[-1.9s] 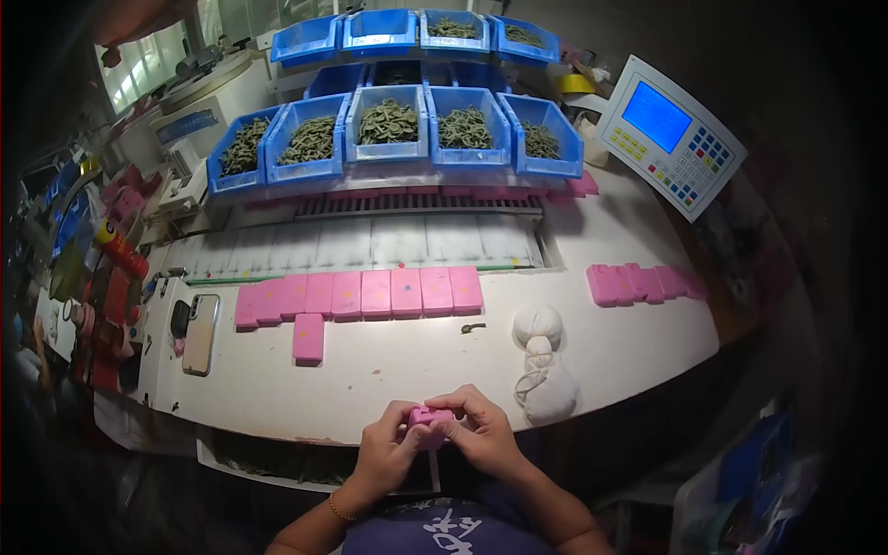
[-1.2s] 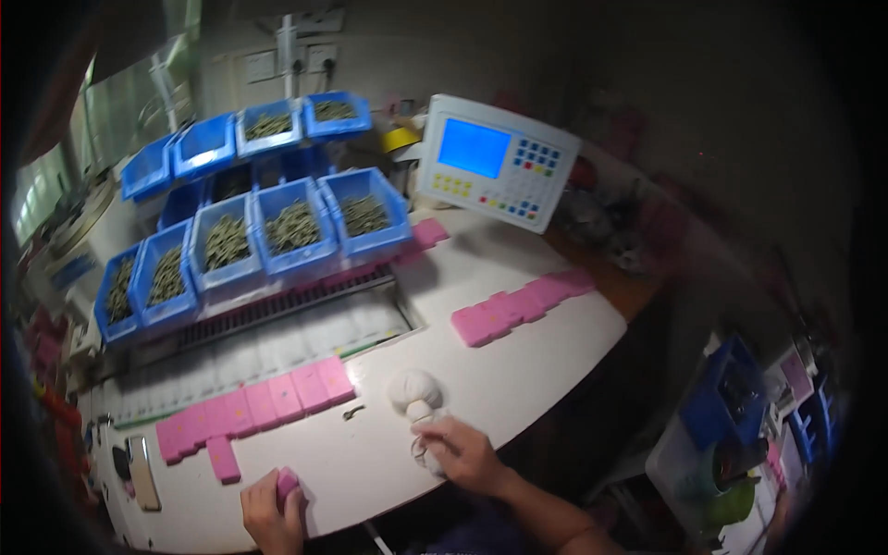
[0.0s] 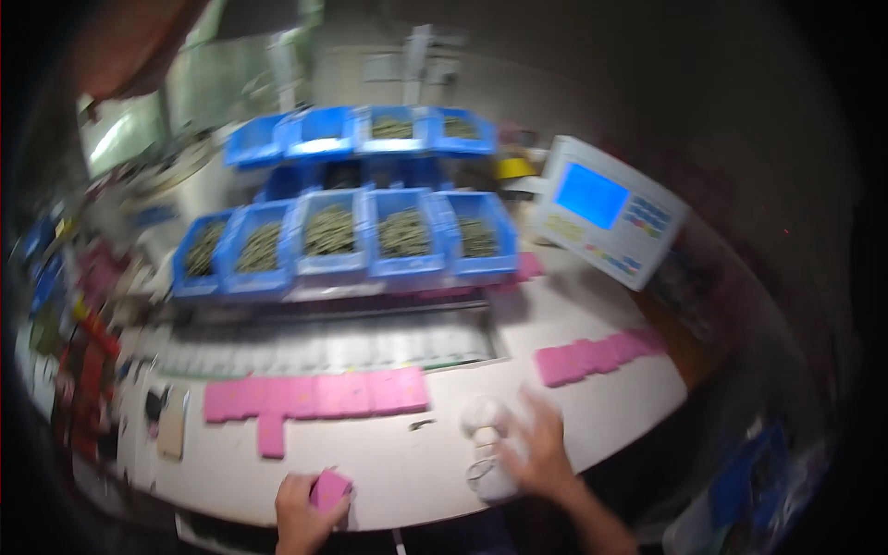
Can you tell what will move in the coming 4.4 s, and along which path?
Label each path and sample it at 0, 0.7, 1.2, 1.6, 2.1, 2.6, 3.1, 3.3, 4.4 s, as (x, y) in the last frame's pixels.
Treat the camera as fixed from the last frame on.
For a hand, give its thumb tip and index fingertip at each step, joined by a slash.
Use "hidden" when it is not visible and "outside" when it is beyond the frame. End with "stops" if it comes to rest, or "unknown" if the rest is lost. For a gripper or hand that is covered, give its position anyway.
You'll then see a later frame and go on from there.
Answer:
pink rubber mold: (330, 491) (264, 333) (167, 358) stops
pink rubber mold: (271, 436) (271, 436) (278, 435) (371, 507) (373, 505) (352, 498) (357, 491) (372, 486) (338, 499)
small green wax casting: hidden hidden hidden hidden hidden hidden (355, 489) (359, 484) (382, 455)
left hand: (342, 496)/(321, 475) (288, 335)/(265, 329) (299, 439)/(270, 429) (389, 512)/(371, 482) (388, 519)/(374, 498) (367, 504)/(349, 483) (343, 484)/(338, 464) (379, 486)/(367, 463) (301, 469)/(348, 462)
right hand: (507, 440)/(517, 417) (477, 475)/(473, 471) (414, 499)/(403, 485) (389, 505)/(382, 472) (407, 489)/(394, 494) (391, 486)/(385, 470) (400, 492)/(387, 471) (397, 495)/(391, 478) (376, 522)/(373, 501)

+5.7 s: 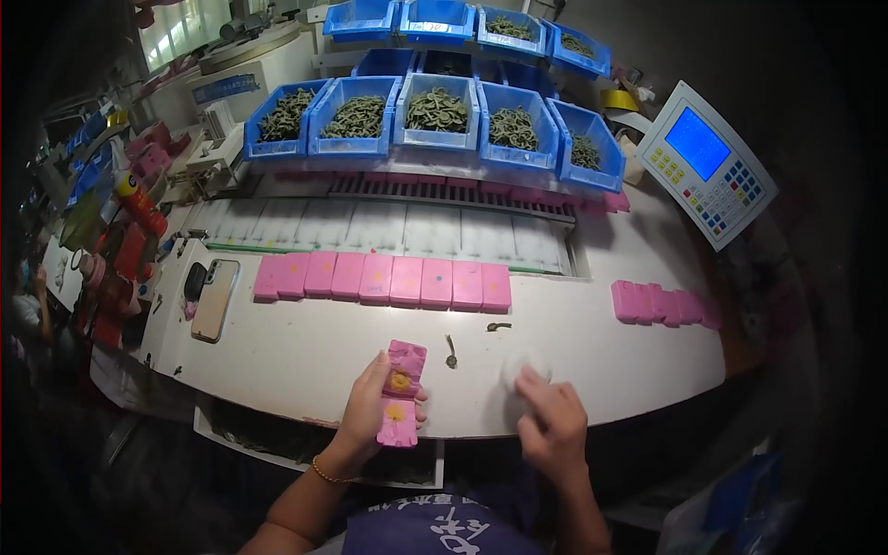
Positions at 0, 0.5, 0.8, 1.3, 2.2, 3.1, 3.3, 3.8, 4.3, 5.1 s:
pink rubber mold: (401, 394) (444, 404) (386, 362) (328, 245) (214, 212) stops
pink rubber mold: (495, 287) (495, 287) (495, 287) (495, 287) (499, 297) (439, 403) (420, 387) (391, 390) (418, 393) (391, 393)
white cloth powder pouch: (527, 388) (550, 391) stops
small green wax casting: hidden hidden hidden hidden hidden hidden hidden (366, 379) (437, 404) (448, 344)
left hand: (379, 355)/(408, 369) (438, 411)/(431, 396) (392, 383)/(381, 361) (340, 263)/(325, 237) (398, 390)/(418, 384) (438, 423)/(419, 389) (434, 421)/(408, 390) (371, 373)/(365, 379) (423, 405)/(411, 408) (371, 365)/(403, 359)
right hand: (522, 420)/(517, 386) (443, 414)/(443, 394) (461, 399)/(463, 383) (480, 392)/(480, 383) (489, 336)/(494, 267) (449, 387)/(421, 393) (441, 359)/(419, 368) (404, 388)/(407, 362) (432, 414)/(435, 401) (418, 428)/(425, 399)

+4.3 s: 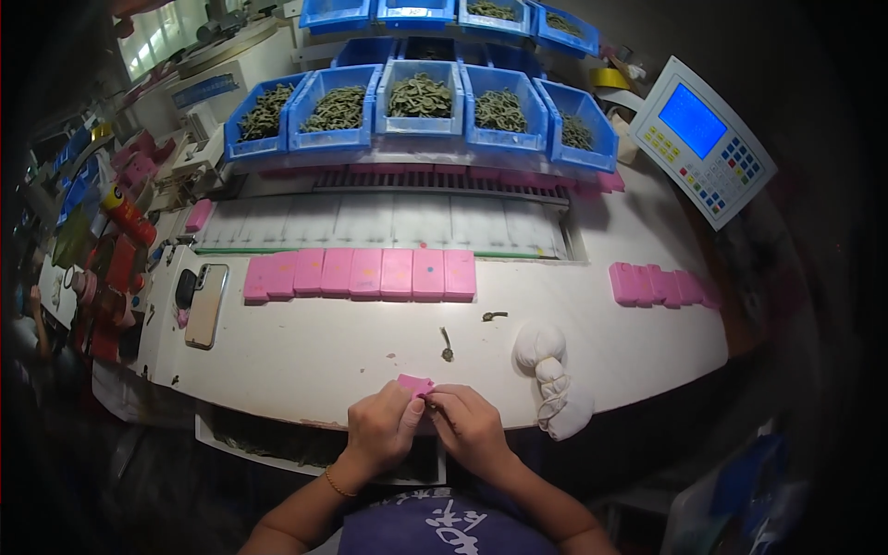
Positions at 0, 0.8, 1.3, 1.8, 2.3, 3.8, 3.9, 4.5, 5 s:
pink rubber mold: (415, 388) (392, 392) (379, 394) (392, 410) (388, 392) (306, 322) (295, 222) (208, 209) (208, 209)
pink rubber mold: (459, 273) (459, 273) (459, 273) (459, 273) (459, 273) (459, 273) (459, 273) (456, 276) (411, 411)
white cloth powder pouch: (551, 379) (551, 379) (536, 361) (460, 382) (432, 449) (559, 358) stops
small green wax casting: (431, 404) (453, 337) stops
left hand: (420, 401)/(409, 404) (364, 363)/(397, 355) (353, 349)/(406, 355) (380, 370)/(422, 384) (379, 356)/(412, 375) (348, 341)/(327, 316) (324, 242)/(306, 228) (332, 242)/(309, 222) (405, 401)/(440, 390)
right hand: (430, 409)/(432, 396) (416, 425)/(422, 395) (536, 371)/(539, 340) (464, 411)/(441, 389) (463, 474)/(428, 455) (469, 352)/(462, 333) (473, 350)/(469, 333) (455, 301)/(456, 253) (420, 435)/(411, 378)

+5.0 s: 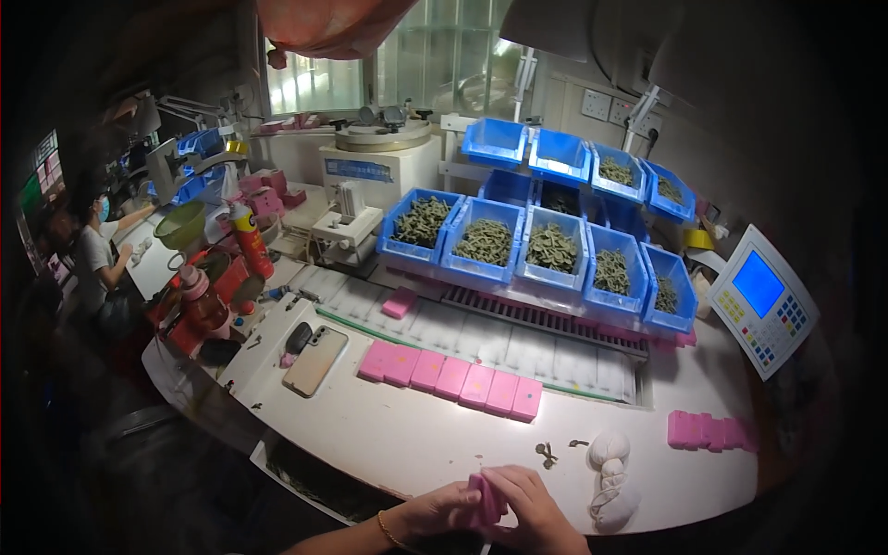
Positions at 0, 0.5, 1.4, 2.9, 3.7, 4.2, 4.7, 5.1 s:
pink rubber mold: (486, 499) (486, 511) (486, 478) (511, 481) (499, 478) (516, 496) (517, 493) (530, 474)
white cloth powder pouch: (612, 481) (612, 481) (612, 481) (612, 481) (612, 481) (517, 489) (529, 499) (543, 504)
small green wax casting: hidden hidden hidden (508, 461) (522, 440) stops
left hand: (484, 491)/(509, 490) (491, 514)/(495, 494) (473, 506)/(465, 477) (474, 472)/(468, 468) (446, 433)/(483, 460) (486, 449)/(511, 470) (494, 455)/(507, 481) (464, 421)/(480, 429)
right hand: (489, 519)/(500, 474) (493, 514)/(487, 502) (483, 455)/(477, 452) (505, 472)/(514, 461) (552, 508)/(568, 487) (524, 525)/(516, 494) (533, 530)/(530, 504) (547, 534)/(552, 505)

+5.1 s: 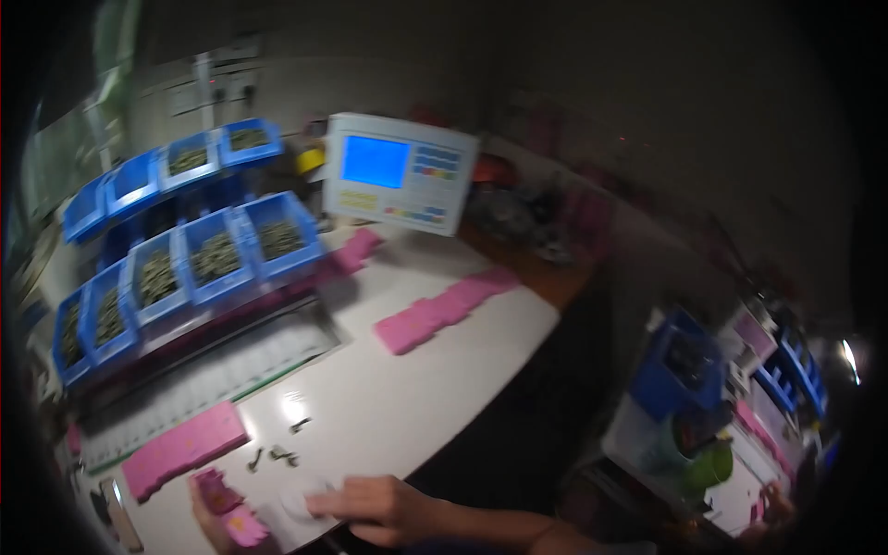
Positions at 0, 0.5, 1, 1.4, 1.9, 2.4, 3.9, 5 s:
pink rubber mold: (229, 508) (315, 508) (228, 532) (159, 525) (121, 407) (70, 447) stops
pink rubber mold: (229, 423) (229, 423) (229, 423) (229, 423) (229, 423) (241, 432) (255, 532) (268, 528)
white cloth powder pouch: (314, 504) (360, 431) stops
small green wax casting: hidden hidden hidden hidden hidden hidden (243, 527) (254, 473)
left hand: (201, 485)/(222, 479) (285, 522)/(301, 517) (290, 523)/(284, 513) (218, 521)/(199, 506) (152, 403)/(133, 394) (244, 501)/(252, 486) (250, 527)/(246, 534) (260, 526)/(252, 530)
right hand: (358, 517)/(322, 498) (303, 527)/(296, 514) (318, 520)/(309, 511) (315, 509)/(311, 503) (313, 500)/(307, 492) (252, 460)/(230, 406) (273, 531)/(254, 515) (295, 533)/(281, 507)

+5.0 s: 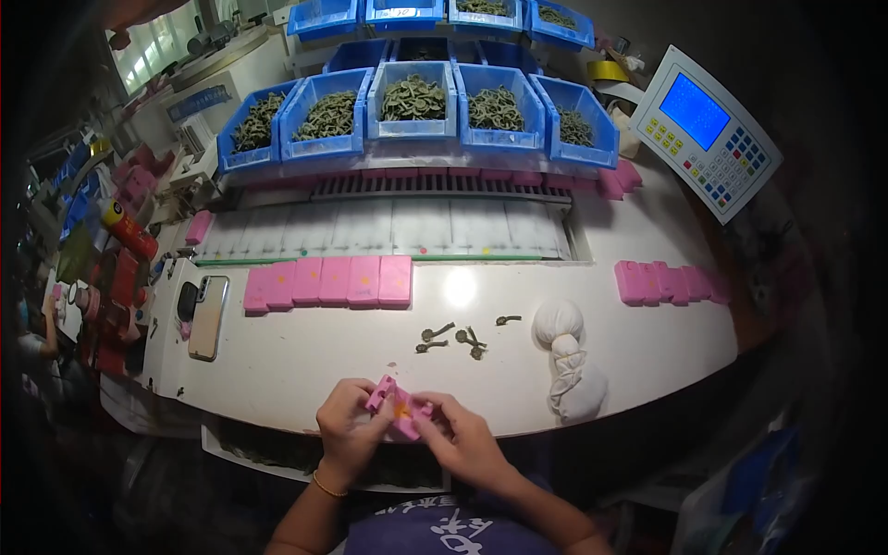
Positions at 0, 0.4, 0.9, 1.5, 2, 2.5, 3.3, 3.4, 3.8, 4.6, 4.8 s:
pink rubber mold: (398, 407) (382, 405) (403, 397) (414, 396) (425, 403) (458, 421) (444, 457) (442, 457) (441, 453) (338, 379) (345, 386)
white cloth powder pouch: (569, 361) (569, 361) (550, 345) (489, 384) (567, 364) (577, 366) stops
left hand: (388, 399)/(375, 400) (330, 354)/(392, 371) (374, 346)/(424, 366) (399, 346)/(436, 367) (400, 347)/(439, 366) (446, 420)/(449, 406) (447, 418)/(458, 438) (446, 418)/(457, 439) (437, 420)/(449, 436) (355, 400)/(342, 362) (358, 400)/(346, 363)
right hand: (419, 423)/(424, 389) (406, 460)/(416, 435) (539, 385)/(541, 344) (483, 427)/(465, 391) (522, 406)/(516, 371) (460, 435)/(464, 408) (463, 467)/(460, 444) (460, 471)/(456, 448) (462, 460)/(459, 423) (480, 408)/(492, 402) (505, 394)/(505, 389)

